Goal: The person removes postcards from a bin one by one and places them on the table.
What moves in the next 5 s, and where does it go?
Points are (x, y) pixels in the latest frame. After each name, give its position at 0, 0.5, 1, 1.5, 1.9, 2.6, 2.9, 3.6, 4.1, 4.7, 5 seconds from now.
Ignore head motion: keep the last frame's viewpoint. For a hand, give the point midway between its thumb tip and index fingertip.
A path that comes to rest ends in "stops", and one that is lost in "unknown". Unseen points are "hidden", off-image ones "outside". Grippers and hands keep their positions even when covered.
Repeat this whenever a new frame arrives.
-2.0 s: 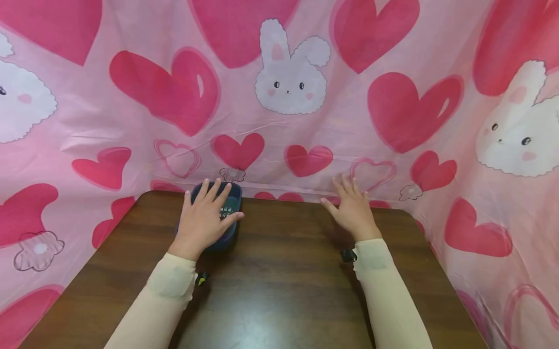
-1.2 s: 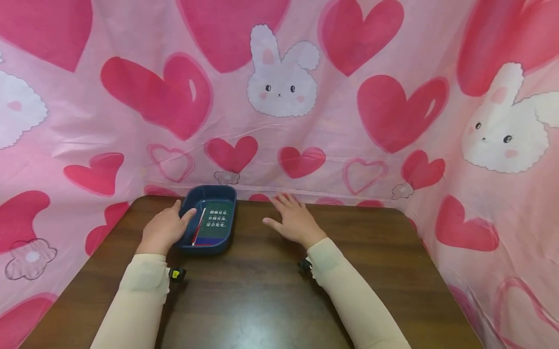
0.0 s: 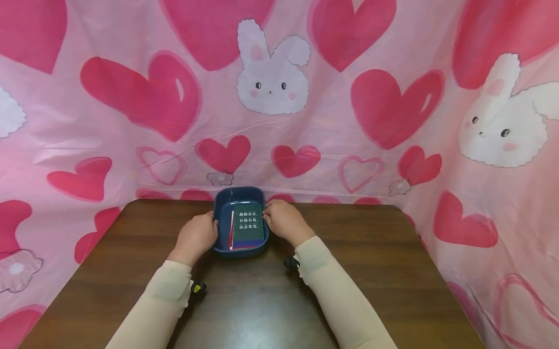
dark blue plastic bin: (240, 222) (262, 222) (261, 223) (248, 225) (244, 224) stops
green postcard: (248, 222) (248, 222) (248, 222) (248, 222) (242, 231) (236, 229) (238, 221) (291, 208) (302, 224) (300, 226) (295, 226)
left hand: (214, 222) (237, 219) (235, 218) (226, 222) (223, 222) (221, 219) (220, 219) (220, 219) (220, 219) (216, 218) (215, 218)
right hand: (261, 218) (284, 217) (273, 210) (258, 214) (252, 223) (251, 223) (250, 205) (305, 196) (314, 214) (311, 216) (307, 216)

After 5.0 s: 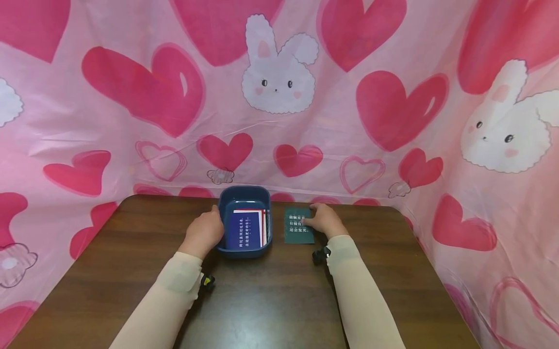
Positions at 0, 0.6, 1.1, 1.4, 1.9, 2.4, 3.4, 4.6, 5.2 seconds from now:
green postcard: (299, 226) (277, 227) stops
blue postcard: (243, 231) (243, 231) (243, 231) (243, 231) (243, 233) (240, 232) (238, 227) (302, 223) (299, 230)
right hand: (307, 215) (291, 204) (242, 205) (239, 213) (244, 218) (241, 218) (243, 206) (311, 209) (310, 215)

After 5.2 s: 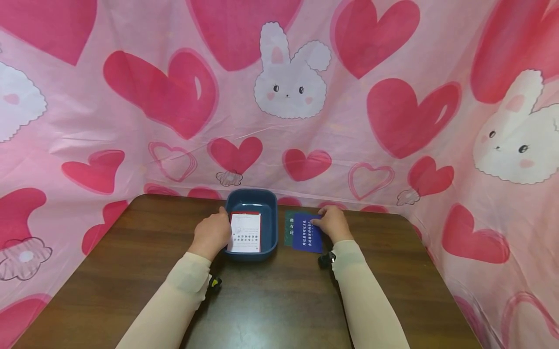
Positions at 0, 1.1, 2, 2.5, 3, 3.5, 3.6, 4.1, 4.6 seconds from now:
white postcard with small text: (245, 234) (245, 234) (245, 234) (245, 234) (245, 234) (245, 230) (246, 227) (252, 215) (291, 207)
right hand: (317, 219) (296, 211) (240, 213) (242, 220) (247, 224) (249, 217) (249, 214) (253, 207) (296, 200)

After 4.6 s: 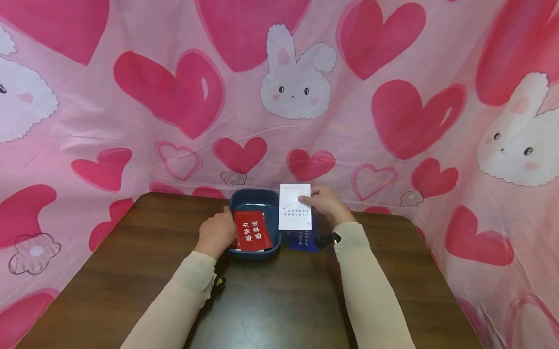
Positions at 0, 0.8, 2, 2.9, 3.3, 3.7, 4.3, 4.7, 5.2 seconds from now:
white postcard with small text: (295, 207) (312, 229) stops
red postcard with large characters: (252, 232) (252, 232) (252, 232) (252, 232) (252, 232) (249, 232) (250, 231) (253, 218) (283, 206)
right hand: (299, 200) (318, 226) (318, 220) (254, 207) (246, 213) (249, 220) (253, 218) (256, 207) (288, 199)

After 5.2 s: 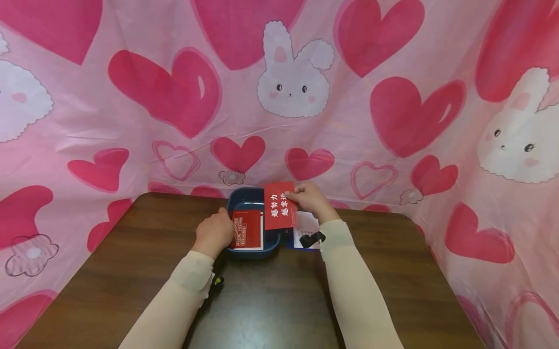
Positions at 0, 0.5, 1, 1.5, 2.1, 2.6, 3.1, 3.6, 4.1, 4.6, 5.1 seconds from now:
red postcard with large characters: (280, 206) (310, 215) (316, 225) (313, 227) stops
right hand: (286, 198) (317, 209) (323, 219) (321, 224) (320, 227) (317, 220) (285, 208) (252, 206) (242, 217) (248, 222) (253, 220)

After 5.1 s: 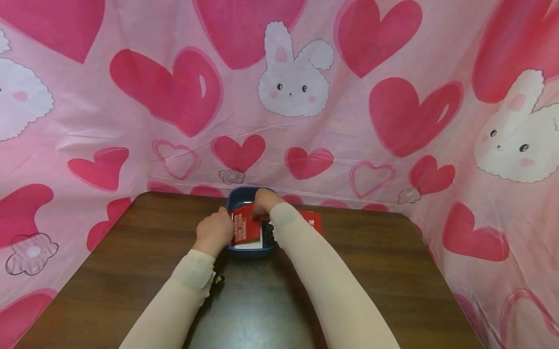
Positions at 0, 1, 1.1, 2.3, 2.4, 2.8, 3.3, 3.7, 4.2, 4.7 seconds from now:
red postcard with small text: (246, 224) (281, 202) (293, 200) (311, 229) stops
right hand: (252, 219) (288, 192) (300, 192) (320, 225) (320, 225) (321, 222) (309, 213) (277, 209) (247, 208) (245, 222)

